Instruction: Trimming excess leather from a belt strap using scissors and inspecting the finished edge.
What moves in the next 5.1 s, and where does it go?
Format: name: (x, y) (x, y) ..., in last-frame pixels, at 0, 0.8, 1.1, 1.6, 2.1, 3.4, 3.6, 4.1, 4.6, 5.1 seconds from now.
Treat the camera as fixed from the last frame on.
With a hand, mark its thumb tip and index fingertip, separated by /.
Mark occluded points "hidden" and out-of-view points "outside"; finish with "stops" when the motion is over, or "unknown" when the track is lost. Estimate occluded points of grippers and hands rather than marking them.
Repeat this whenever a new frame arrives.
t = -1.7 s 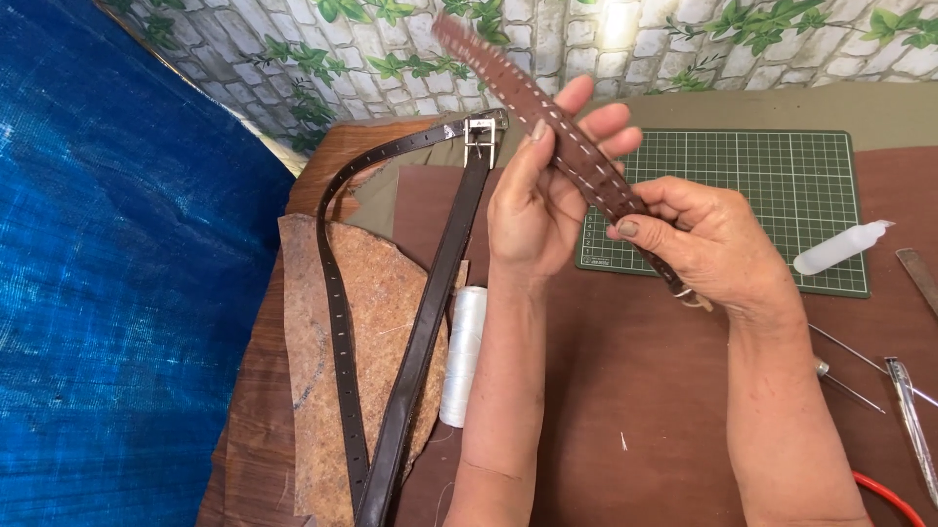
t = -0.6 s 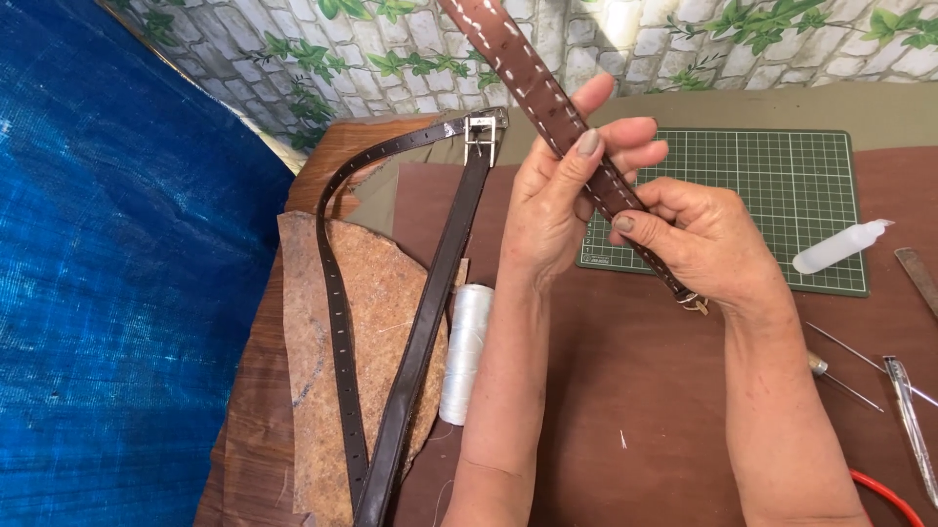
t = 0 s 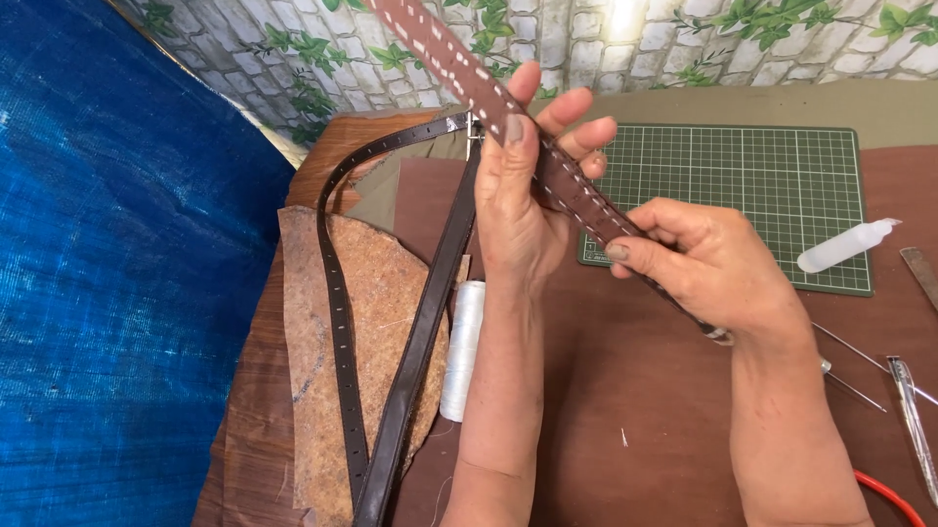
brown leather strap with white stitching: (545, 164) (581, 191) (620, 183) (622, 198) (622, 209) (655, 169) (654, 171) (619, 203) (587, 206) (606, 171)
left hand: (518, 122)/(537, 77) (523, 131)/(542, 108) (542, 131)/(561, 89) (516, 128)/(540, 89) (496, 128)/(524, 93) (586, 122)/(582, 96) (592, 123)/(588, 84) (568, 139)/(575, 68) (534, 131)/(549, 67) (642, 175)/(648, 134)
right hand: (615, 245)/(610, 253) (654, 251)/(657, 259) (678, 232)/(683, 258) (675, 243)/(678, 266) (666, 249)/(658, 249) (686, 206)/(667, 156) (677, 211)/(668, 156) (677, 236)/(662, 185) (627, 257)/(612, 242) (642, 238)/(630, 207)

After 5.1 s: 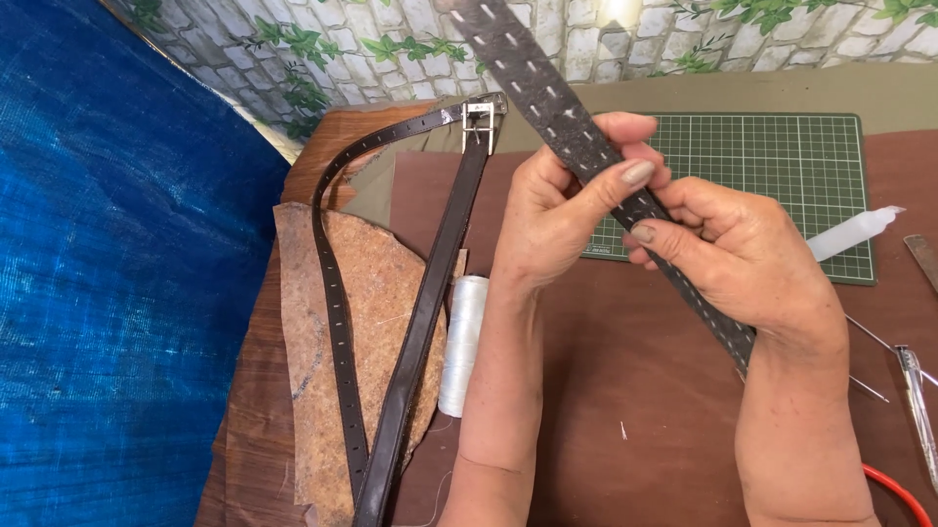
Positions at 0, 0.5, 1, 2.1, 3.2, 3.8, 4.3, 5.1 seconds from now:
brown leather strap with white stitching: (604, 164) (540, 190) (540, 187) (564, 132) (734, 183) (689, 149) (613, 114) (604, 224)
left hand: (640, 168)/(647, 125) (478, 107)/(505, 85) (470, 110)/(491, 85) (474, 120)/(484, 91) (673, 200)/(648, 158) (705, 206)/(679, 134) (624, 144)/(617, 106) (624, 129)/(659, 110)
right hand: (642, 233)/(629, 200) (655, 228)/(658, 166) (568, 249)/(579, 176) (612, 213)/(594, 201) (834, 114)/(745, 106) (739, 186)/(666, 110) (733, 194)/(668, 139) (717, 151)/(664, 151)

